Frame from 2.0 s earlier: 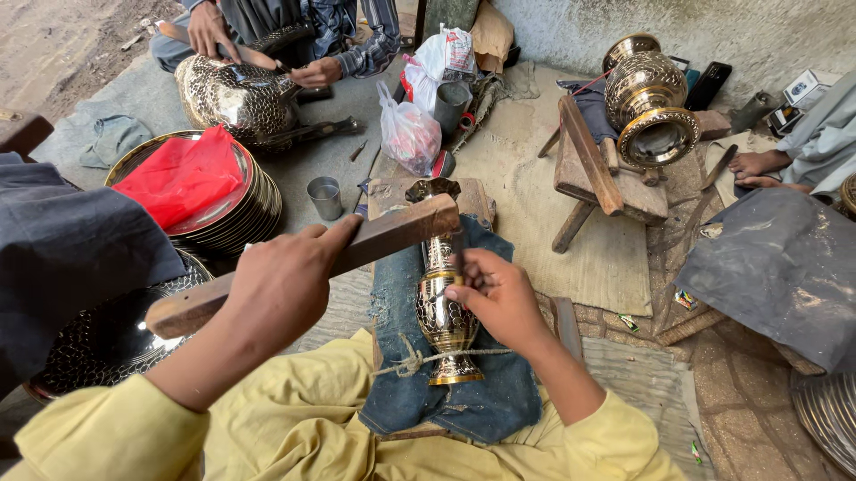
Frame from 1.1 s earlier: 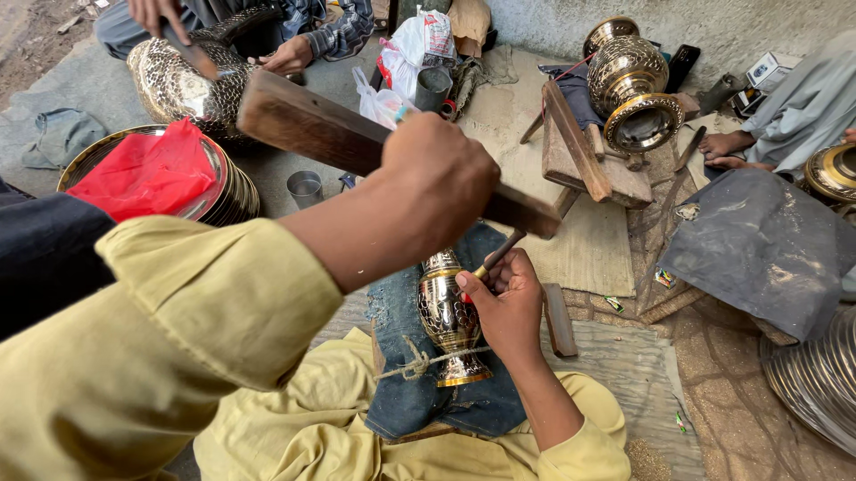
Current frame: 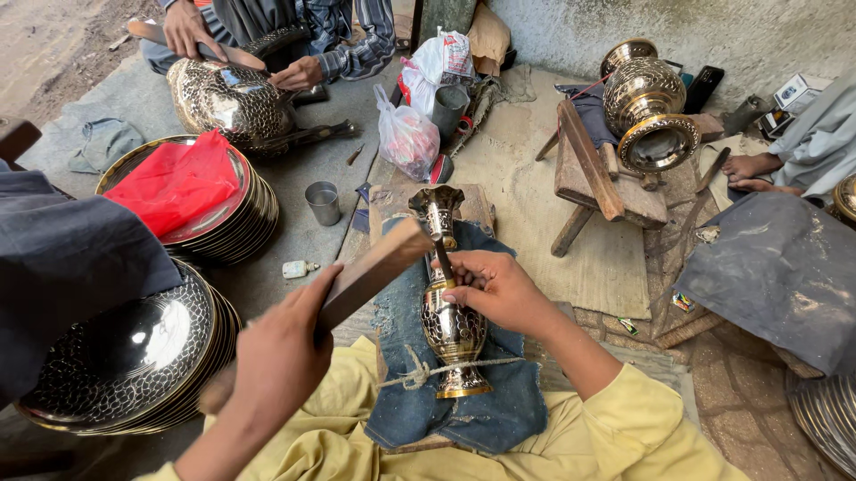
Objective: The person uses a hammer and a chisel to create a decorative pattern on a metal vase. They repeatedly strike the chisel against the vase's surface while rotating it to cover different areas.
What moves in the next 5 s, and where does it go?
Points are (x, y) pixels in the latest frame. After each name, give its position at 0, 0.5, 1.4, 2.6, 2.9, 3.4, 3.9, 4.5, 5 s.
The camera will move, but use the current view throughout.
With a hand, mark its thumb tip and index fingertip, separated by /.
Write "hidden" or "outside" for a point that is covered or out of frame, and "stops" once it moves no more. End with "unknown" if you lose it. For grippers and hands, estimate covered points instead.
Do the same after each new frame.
wooden mallet stick: (321, 310) (290, 308) (367, 206) (414, 147) (381, 173) (343, 244) (294, 339) (353, 218) (336, 196)
small metal chisel with red band: (445, 269) (433, 280) (471, 269) (499, 270) (481, 263) (453, 267) (438, 267) (459, 263) (479, 261)
left hand: (318, 330)/(330, 264) (318, 339)/(292, 285) (348, 240)/(388, 189) (463, 198)/(465, 188) (389, 184)/(418, 168) (323, 271)/(349, 213) (302, 350)/(311, 288) (339, 253)/(363, 189) (376, 200)/(393, 197)
right hand: (444, 297)/(432, 266) (445, 305)/(422, 284) (458, 293)/(462, 268) (469, 280)/(491, 273) (459, 284)/(472, 263) (448, 290)/(441, 264) (447, 298)/(423, 270) (450, 285)/(446, 258) (462, 281)/(469, 255)

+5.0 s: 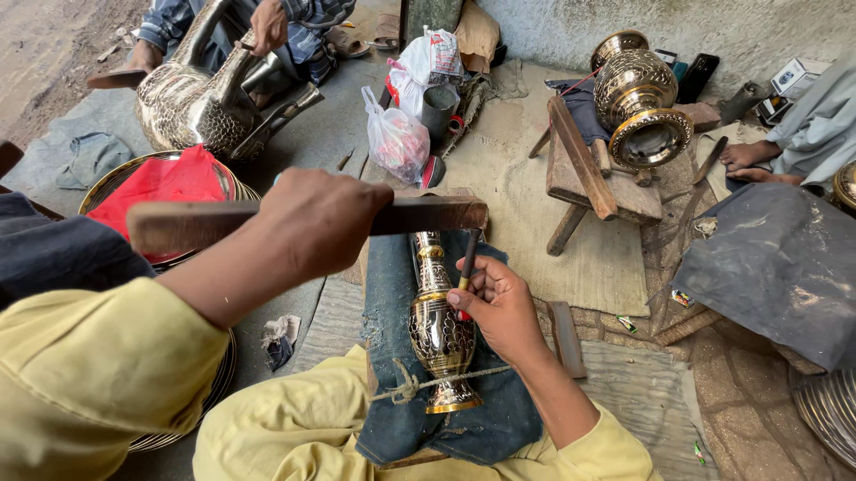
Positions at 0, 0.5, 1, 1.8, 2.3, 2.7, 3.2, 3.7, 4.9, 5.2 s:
wooden mallet stick: (310, 219) (362, 186) (451, 162) (292, 259) (286, 277) (312, 227) (403, 187) (435, 159) (271, 293) (306, 259)
small metal chisel with red band: (467, 273) (491, 277) (493, 278) (453, 263) (443, 270) (459, 269) (485, 272) (502, 285) (463, 262) (458, 269)
left hand: (352, 220)/(370, 216) (400, 195)/(412, 193) (490, 197)/(488, 194) (305, 258)/(344, 215) (296, 315)/(293, 252) (331, 232)/(364, 206) (429, 195)/(444, 187) (462, 181)/(467, 180) (313, 286)/(338, 274) (303, 286)/(321, 235)
right hand: (450, 294)/(456, 267) (464, 286)/(479, 273) (463, 287)/(486, 279) (445, 291)/(439, 263) (442, 301)/(426, 268) (445, 296)/(448, 266) (462, 289)/(477, 265) (476, 289)/(499, 279) (458, 291)/(449, 260) (457, 298)/(445, 272)

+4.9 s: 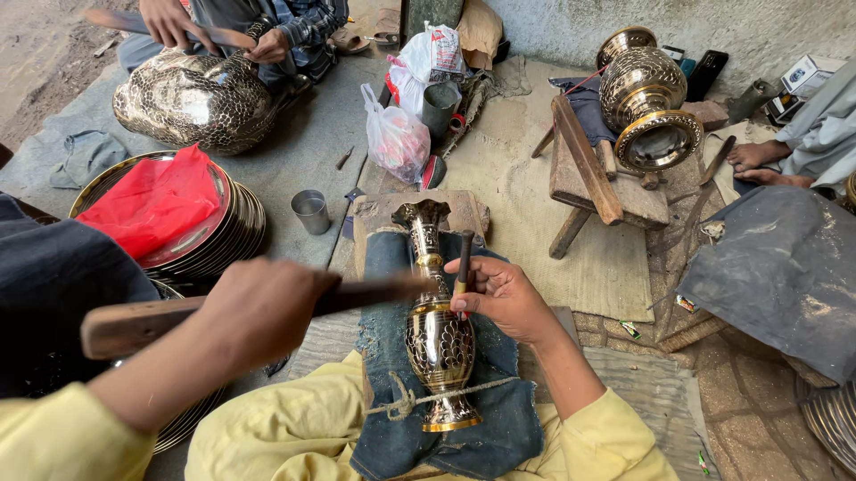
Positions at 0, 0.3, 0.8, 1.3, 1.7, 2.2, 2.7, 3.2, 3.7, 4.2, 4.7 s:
wooden mallet stick: (261, 307) (297, 272) (390, 198) (460, 159) (413, 289) (385, 292) (392, 210) (354, 211) (291, 393) (277, 300) (367, 195)
small metal chisel with red band: (463, 273) (457, 281) (483, 278) (504, 293) (514, 280) (485, 272) (484, 292) (471, 280) (422, 275) (418, 279) (472, 276)
left hand: (305, 300)/(331, 286) (294, 301)/(314, 246) (407, 209)/(423, 199) (513, 197)/(512, 191) (420, 319)/(425, 271) (401, 324)/(393, 290) (401, 220)/(436, 175) (361, 226)/(390, 197) (300, 401)/(320, 330) (284, 324)/(295, 246) (376, 211)/(401, 198)
right hand: (457, 304)/(448, 270) (456, 311)/(444, 283) (465, 300)/(471, 277) (477, 301)/(494, 292) (491, 278)/(506, 272) (463, 286)/(479, 260) (454, 300)/(479, 288) (447, 302)/(462, 278) (429, 311)/(410, 278) (427, 314)/(412, 283) (448, 295)/(466, 273)

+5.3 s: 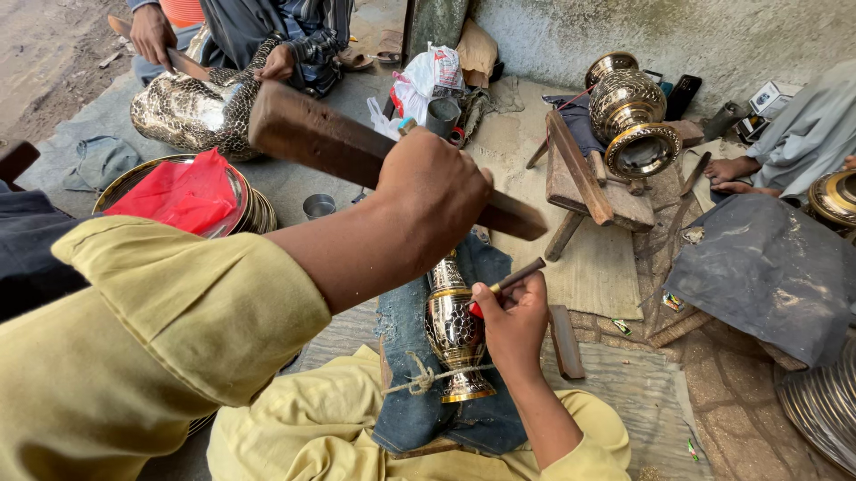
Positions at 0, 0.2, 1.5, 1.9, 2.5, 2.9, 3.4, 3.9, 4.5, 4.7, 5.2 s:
wooden mallet stick: (396, 163) (443, 174) (310, 342) (298, 381) (359, 201) (433, 179) (456, 178) (400, 294) (370, 299) (341, 319) (307, 373)
small metal chisel with red band: (507, 283) (508, 286) (453, 256) (434, 268) (459, 257) (488, 266) (501, 285) (502, 263) (466, 252) (429, 262) (404, 275)
left hand: (444, 211)/(444, 202) (493, 210)/(502, 196) (321, 345)/(353, 295) (306, 388)/(323, 321) (348, 235)/(372, 175) (460, 183)/(470, 173) (501, 237)/(495, 230) (422, 317)/(407, 261) (403, 337)/(381, 309) (370, 359)/(350, 321) (326, 388)/(318, 324)
right hand: (477, 283)/(501, 283) (479, 285)/(502, 284) (451, 284)/(440, 244) (445, 295)/(425, 276) (448, 281)/(450, 258) (466, 279)/(480, 267) (474, 283)/(490, 273) (481, 254)/(495, 253) (453, 277)/(450, 245) (431, 293)/(417, 261) (419, 304)/(391, 275)

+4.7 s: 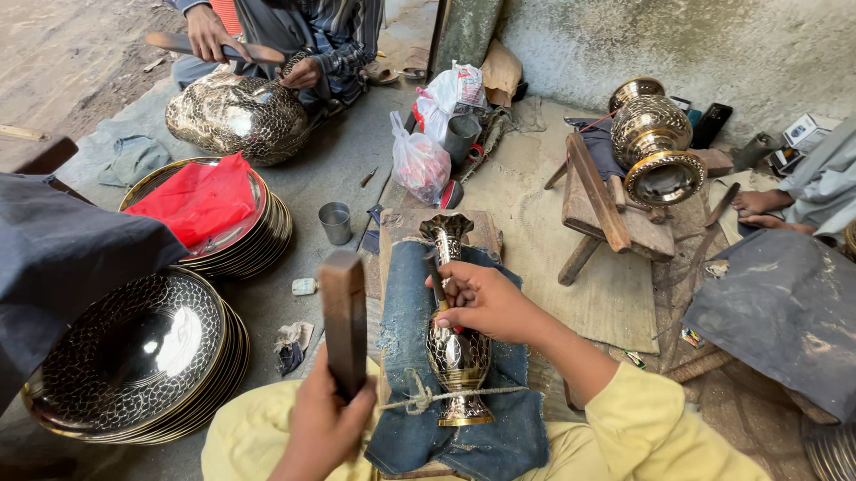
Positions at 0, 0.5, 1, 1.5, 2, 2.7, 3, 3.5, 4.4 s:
wooden mallet stick: (346, 341) (309, 391) (313, 367) (297, 397) (351, 407) (301, 341) (304, 324) (355, 233) (337, 376)
small metal chisel with red band: (440, 290) (414, 302) (406, 309) (409, 338) (408, 302) (411, 301) (424, 291) (472, 294) (441, 295)
left hand: (372, 384)/(355, 343) (326, 409)/(324, 342) (326, 394)/(297, 330) (331, 409)/(313, 365) (341, 439)/(343, 365) (312, 371)/(301, 307) (314, 339)/(317, 277) (367, 245)/(391, 230) (330, 397)/(348, 335)
right hand: (439, 323)/(429, 288) (426, 333)/(401, 300) (427, 338)/(400, 309) (435, 344)/(409, 335) (433, 327)/(397, 307) (428, 332)/(408, 305) (433, 325)/(422, 297) (452, 314)/(465, 298) (438, 325)/(431, 284)

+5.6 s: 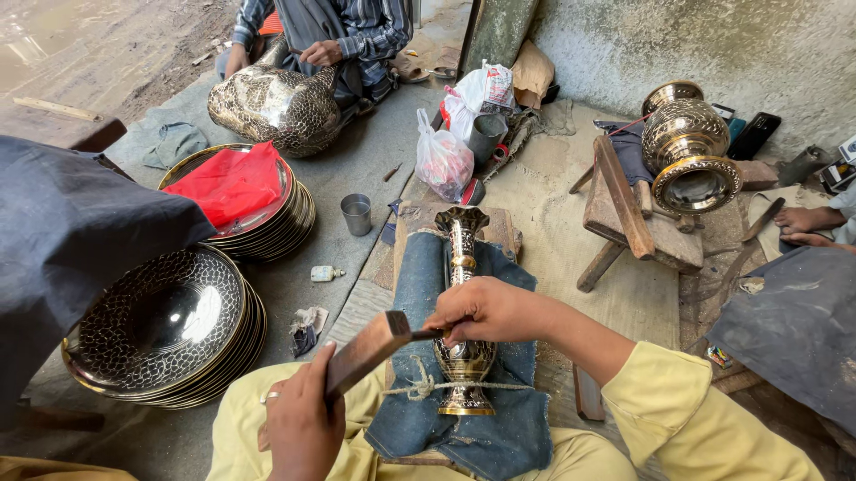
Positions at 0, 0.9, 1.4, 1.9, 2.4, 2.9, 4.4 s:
wooden mallet stick: (334, 377) (314, 338) (346, 274) (398, 222) (468, 255) (352, 344) (337, 390)
small metal chisel with red band: (425, 334) (430, 297) (453, 283) (491, 294) (512, 317) (463, 296) (448, 292)
left hand: (336, 395)/(325, 343) (316, 352)/(323, 292) (337, 306)/(347, 243) (386, 235)/(421, 204) (479, 264)/(487, 251) (329, 357)/(360, 311) (335, 403)/(352, 340)
right hand: (449, 348)/(424, 334) (446, 327)/(430, 290) (458, 314)/(451, 280) (467, 306)/(485, 290) (481, 316)/(505, 313) (455, 325)/(452, 279) (458, 324)/(438, 290)

